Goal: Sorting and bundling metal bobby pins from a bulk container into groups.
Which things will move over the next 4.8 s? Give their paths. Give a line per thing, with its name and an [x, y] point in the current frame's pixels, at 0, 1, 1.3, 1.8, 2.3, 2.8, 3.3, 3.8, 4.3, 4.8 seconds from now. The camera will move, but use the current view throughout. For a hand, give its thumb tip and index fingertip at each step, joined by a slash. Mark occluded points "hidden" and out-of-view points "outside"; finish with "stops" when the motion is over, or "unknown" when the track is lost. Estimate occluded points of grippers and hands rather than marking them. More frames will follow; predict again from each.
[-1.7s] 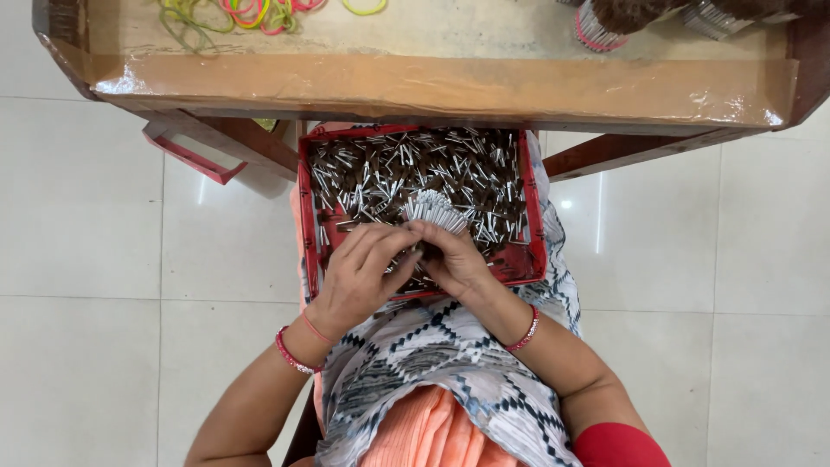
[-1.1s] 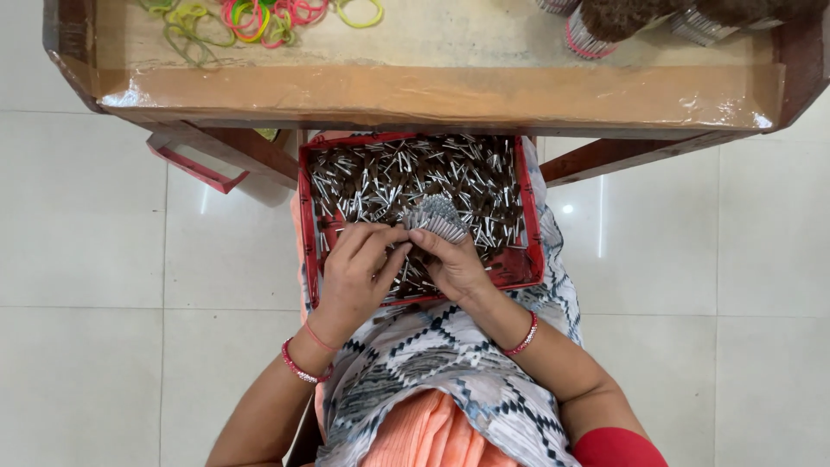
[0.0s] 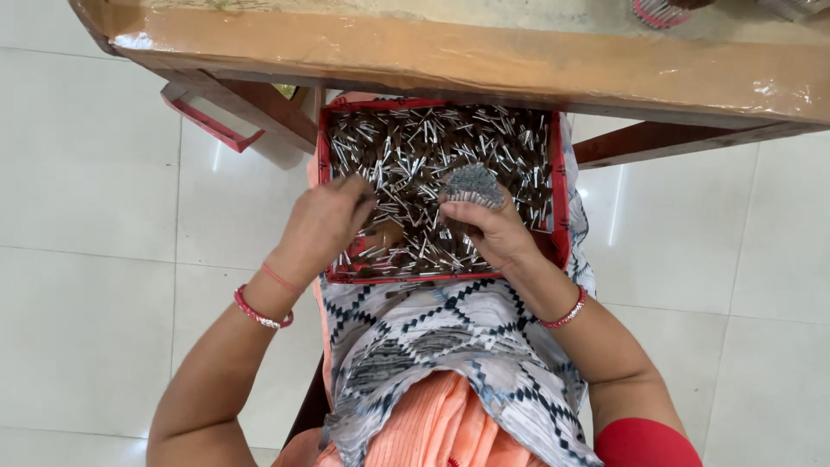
large round bundle of metal pins with brown tips: [471, 192] [450, 205] [436, 207] [456, 200] [460, 211] [456, 203] [455, 213] [456, 217] [461, 180] [590, 136]
left hand: [375, 203]/[366, 197] [380, 226]/[377, 208] [395, 223]/[400, 207] [381, 259]/[370, 236] [374, 247]/[373, 227] [426, 242]/[414, 196] [452, 254]/[457, 182] [446, 258]/[475, 196] [427, 224]/[444, 157] outside
right hand: [451, 207]/[449, 182] [431, 220]/[437, 198] [427, 218]/[425, 205] [439, 216]/[440, 196] [442, 222]/[445, 202] [438, 216]/[444, 196] [432, 231]/[434, 200] [425, 232]/[427, 191] [436, 210]/[435, 177] [516, 153]/[551, 94]

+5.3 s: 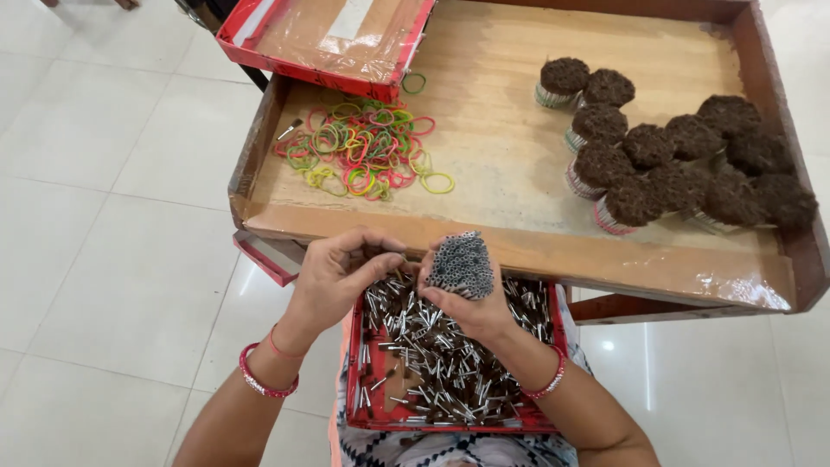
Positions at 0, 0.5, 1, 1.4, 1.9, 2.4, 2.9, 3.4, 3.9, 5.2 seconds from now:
large round bundle of metal pins with brown tips: [462, 266] [496, 293] [474, 314] [487, 305] [499, 298] [493, 324] [485, 334] [480, 335] [478, 339] [513, 143]
olive-yellow rubber band: [399, 263] [417, 306] [471, 309] [460, 329] [477, 322] [480, 340] [474, 346] hidden hidden hidden
left hand: [390, 259]/[397, 248] [404, 309]/[417, 304] [493, 349]/[488, 276] [493, 340]/[469, 265] [462, 315]/[472, 276] [482, 349]/[515, 294] [478, 364]/[503, 317] [478, 366]/[499, 320] [475, 368]/[496, 321] [512, 125]/[497, 123]
right hand: [429, 292]/[439, 248] [477, 323]/[476, 280] [464, 320]/[480, 278] [459, 316]/[492, 281] [469, 323]/[482, 290] [464, 347]/[466, 314] [458, 352]/[459, 318] [458, 347]/[456, 318] [455, 354]/[456, 298] [506, 175]/[524, 131]

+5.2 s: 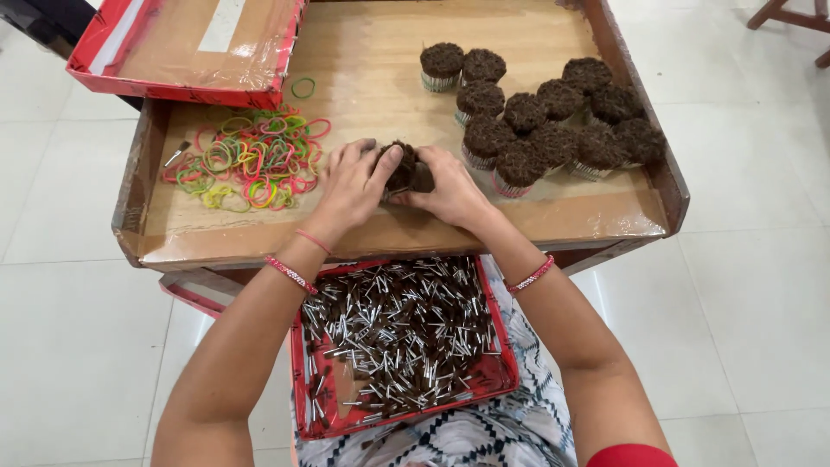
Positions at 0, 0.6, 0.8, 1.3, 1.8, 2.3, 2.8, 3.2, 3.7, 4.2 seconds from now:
large round bundle of metal pins with brown tips: [399, 169] [399, 184] [385, 183] [390, 178] [395, 187] [389, 172] [391, 172] [393, 173] [410, 177] [400, 174]
left hand: [392, 153]/[385, 151] [418, 173]/[416, 152] [406, 206]/[380, 141] [401, 202]/[379, 125] [421, 156]/[397, 106] [406, 193]/[407, 149] [429, 183]/[429, 139] [408, 189]/[405, 144] [427, 190]/[427, 136] [416, 193]/[420, 145]
right hand: [401, 199]/[410, 154] [420, 211]/[428, 172] [414, 201]/[415, 168] [413, 211]/[415, 177] [439, 192]/[435, 171] [444, 194]/[441, 178] [446, 197]/[441, 178] [445, 199]/[441, 181] [446, 196]/[440, 178] [445, 200]/[439, 186]

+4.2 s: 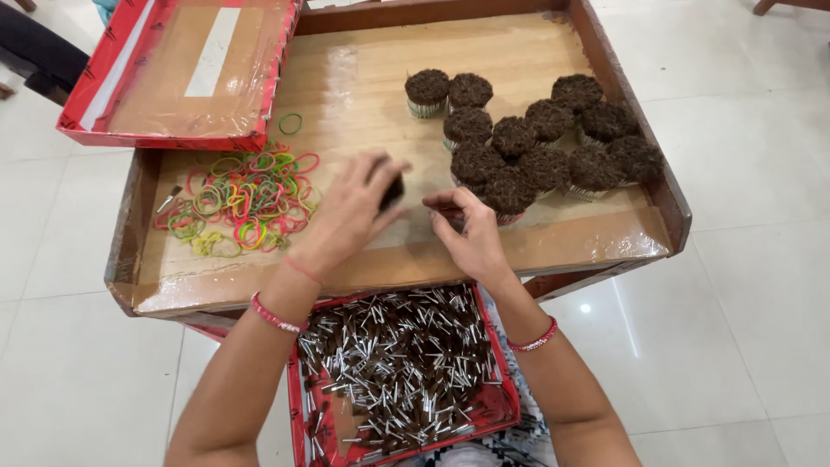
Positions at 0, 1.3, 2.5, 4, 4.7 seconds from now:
large round bundle of metal pins with brown tips: [390, 191] [392, 204] [378, 206] stops
left hand: [406, 209]/[405, 163] [406, 224]/[401, 179] [347, 347]/[339, 340] [380, 410]/[392, 382] [368, 369]/[369, 353]
right hand: [436, 215]/[429, 201] [439, 224]/[439, 201] [442, 449]/[436, 433] [402, 371]/[393, 377] [395, 372]/[387, 372]

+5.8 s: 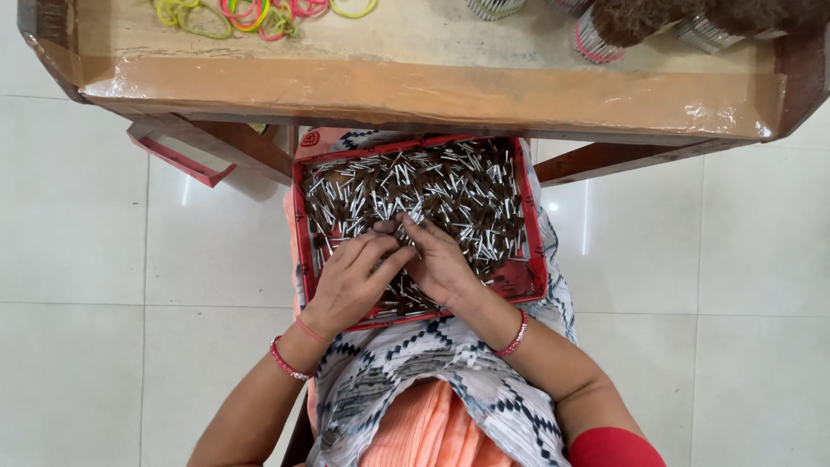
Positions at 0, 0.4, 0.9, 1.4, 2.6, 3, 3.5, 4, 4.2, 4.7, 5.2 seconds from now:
small bunch of metal pins with brown tips: [410, 227] [409, 226] [418, 225] [414, 233] [406, 248] [406, 241] [409, 237] [425, 234] [428, 227] [428, 245] [426, 243]
left hand: [390, 268]/[407, 247] [393, 262]/[407, 241] [396, 254]/[403, 235] [404, 257]/[406, 243] [379, 181]/[362, 165] [383, 272]/[401, 246] [384, 248]/[384, 237] [408, 265]/[393, 216] [408, 269]/[398, 250] [343, 213]/[334, 209] [360, 211]/[346, 203]
right hand: [409, 220]/[397, 220] [411, 224]/[400, 220] [418, 225]/[402, 216] [417, 233]/[403, 226] [408, 239]/[399, 255] [412, 235]/[395, 237] [405, 241]/[393, 237] [417, 234]/[405, 234] [429, 221]/[414, 220] [421, 243]/[411, 255] [421, 240]/[409, 246]

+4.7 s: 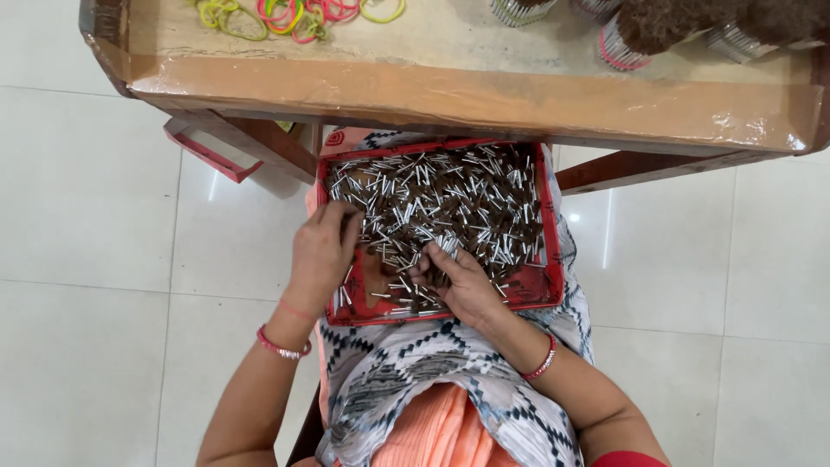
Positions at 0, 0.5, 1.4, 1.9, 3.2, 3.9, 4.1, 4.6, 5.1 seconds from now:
small bunch of metal pins with brown tips: [444, 249] [442, 248] [433, 248] [460, 231] [445, 235] [438, 243] [438, 243] [446, 237] [428, 258]
left hand: [360, 216]/[352, 212] [377, 215]/[363, 207] [415, 235]/[419, 225] [429, 261]/[430, 241] [409, 239]/[413, 226] [404, 249]/[413, 236] [415, 242]/[429, 221] [427, 262]/[433, 245] [434, 298]/[440, 219]
right hand: [437, 247]/[426, 259] [437, 244]/[425, 250] [422, 251]/[408, 245] [455, 226]/[444, 218] [438, 234]/[426, 231] [430, 243]/[419, 240] [426, 248]/[414, 244] [439, 234]/[430, 227] [422, 270]/[412, 264]

